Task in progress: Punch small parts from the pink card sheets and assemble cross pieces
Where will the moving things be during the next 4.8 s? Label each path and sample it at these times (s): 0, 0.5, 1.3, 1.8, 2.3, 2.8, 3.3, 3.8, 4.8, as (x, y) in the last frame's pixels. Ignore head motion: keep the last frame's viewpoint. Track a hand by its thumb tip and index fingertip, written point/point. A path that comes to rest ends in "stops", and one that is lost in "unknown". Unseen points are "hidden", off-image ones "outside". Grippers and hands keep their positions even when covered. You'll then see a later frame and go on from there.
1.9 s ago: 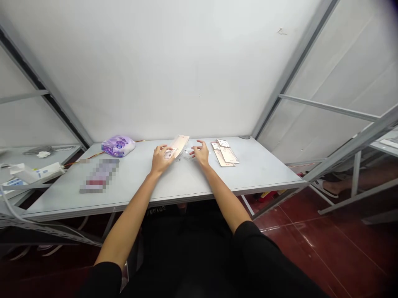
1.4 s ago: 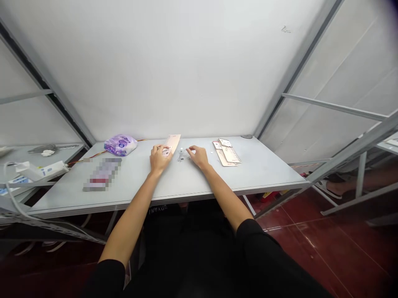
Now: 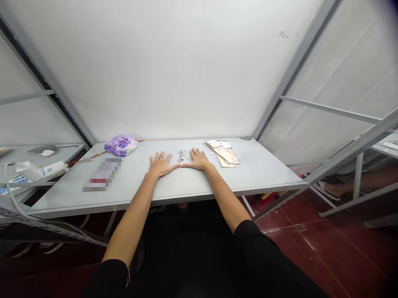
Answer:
pink card sheet with white header: (222, 151) (222, 151) (225, 152) (224, 151) (182, 150) (174, 147) (172, 148) (171, 146) (182, 150)
left hand: (179, 166)/(171, 155) (177, 158)/(171, 157) (172, 156)/(165, 162) (171, 158)/(166, 162) (179, 157)/(176, 148) (171, 153)/(172, 148) (169, 153)/(170, 150) (169, 152)/(169, 149) (175, 155)/(177, 152)
right hand: (181, 166)/(189, 151) (193, 145)/(196, 141) (221, 142)/(217, 142) (215, 141)/(213, 140) (183, 152)/(183, 152) (188, 152)/(190, 148) (185, 156)/(188, 152) (192, 151)/(192, 149) (185, 152)/(184, 151)

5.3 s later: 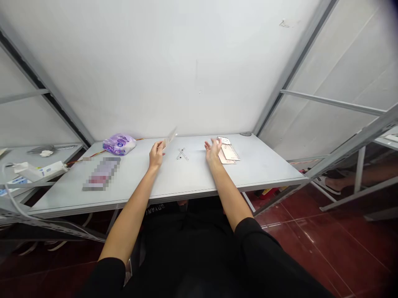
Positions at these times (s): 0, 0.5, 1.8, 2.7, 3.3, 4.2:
pink card sheet with white header: (168, 139) (155, 149) stops
pink card sheet with white header: (228, 151) hidden (181, 158) (171, 146) (177, 149) (172, 145)
left hand: (162, 145)/(165, 143) (162, 155)/(161, 152) (175, 154)/(174, 149) (170, 151)/(169, 148) (171, 151)/(172, 146) (168, 146)/(169, 146)

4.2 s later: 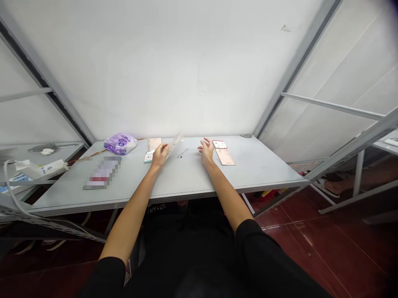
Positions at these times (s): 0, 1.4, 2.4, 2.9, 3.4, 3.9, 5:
pink card sheet with white header: (173, 145) (153, 149) hidden hidden hidden hidden hidden
pink card sheet with white header: (224, 153) (180, 147) (156, 148) (153, 150) stops
pink card sheet with red-edged header: hidden (223, 153) (225, 153) (192, 147) (184, 150) (176, 145) (180, 151)
left hand: (168, 146)/(169, 146) (175, 153)/(174, 150) (162, 153)/(163, 150) (172, 153)/(172, 150) (180, 159)/(180, 153) (171, 150)/(172, 146) (176, 153)/(175, 150)
right hand: (202, 141)/(204, 138) (191, 145)/(198, 138) (217, 141)/(217, 139) (192, 146)/(191, 146) (182, 155)/(181, 156) (190, 154)/(189, 150) (186, 149)/(185, 150)

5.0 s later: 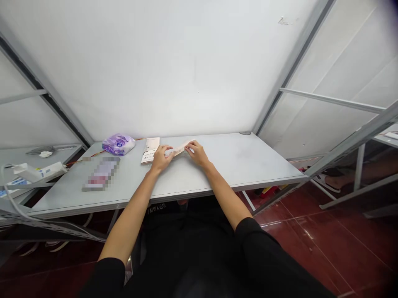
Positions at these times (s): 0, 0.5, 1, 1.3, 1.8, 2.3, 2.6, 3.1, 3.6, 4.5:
pink card sheet with red-edged header: (178, 151) (180, 147) (150, 147) (150, 146) (148, 149) (148, 149) (151, 147) (178, 144) (180, 148) (184, 147)
left hand: (175, 153)/(174, 150) (174, 150)/(172, 147) (157, 156)/(157, 153) (161, 153)/(162, 149) (186, 167)/(182, 154) (179, 158)/(179, 152) (158, 152)/(153, 148) (171, 151)/(172, 146) (177, 155)/(176, 150) (178, 157)/(179, 152)
right hand: (185, 148)/(184, 149) (189, 144)/(187, 143) (189, 151)/(188, 150) (183, 157)/(187, 149) unknown

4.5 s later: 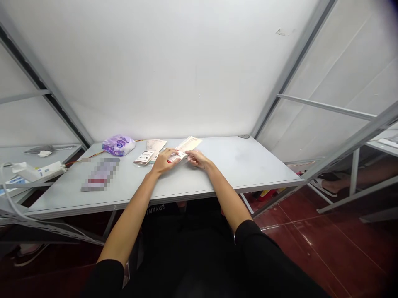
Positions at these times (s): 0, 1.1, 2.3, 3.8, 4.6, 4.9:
pink card sheet with white header: hidden hidden (152, 147) (177, 145) (216, 152) (229, 154)
pink card sheet with white header: (151, 151) (153, 148) (170, 145) (230, 154) hidden hidden
pink card sheet with red-edged header: (184, 149) (230, 155) (230, 155) hidden hidden hidden
left hand: (178, 158)/(179, 154) (156, 153)/(154, 149) (165, 150)/(164, 146) (174, 154)/(172, 148) (159, 156)/(156, 152) (156, 151)/(155, 148)
right hand: (184, 150)/(187, 154) (186, 155)/(186, 153) (193, 145)/(192, 148) (187, 146)/(184, 153) unknown

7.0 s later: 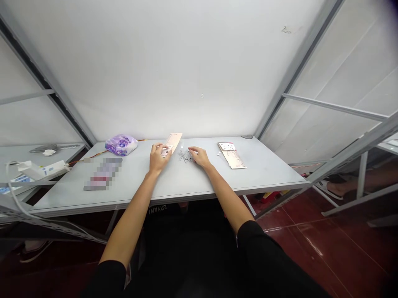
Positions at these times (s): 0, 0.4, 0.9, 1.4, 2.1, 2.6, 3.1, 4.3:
pink card sheet with white header: (172, 144) (187, 147) (226, 151) (230, 154) (230, 154) (230, 154) (231, 154) (176, 146)
left hand: (170, 151)/(168, 149) (180, 159)/(179, 154) (176, 155)/(175, 150) (180, 165)/(174, 155) (180, 165)/(174, 155) (180, 166)/(174, 155) (172, 158)/(173, 156) (171, 152)/(171, 148)
right hand: (189, 152)/(189, 150) (187, 150)/(188, 153) (218, 145)/(216, 145) (184, 163)/(192, 150) (184, 166)/(191, 150) (206, 139)/(212, 137) (229, 142)/(226, 137) (189, 154)/(191, 151)

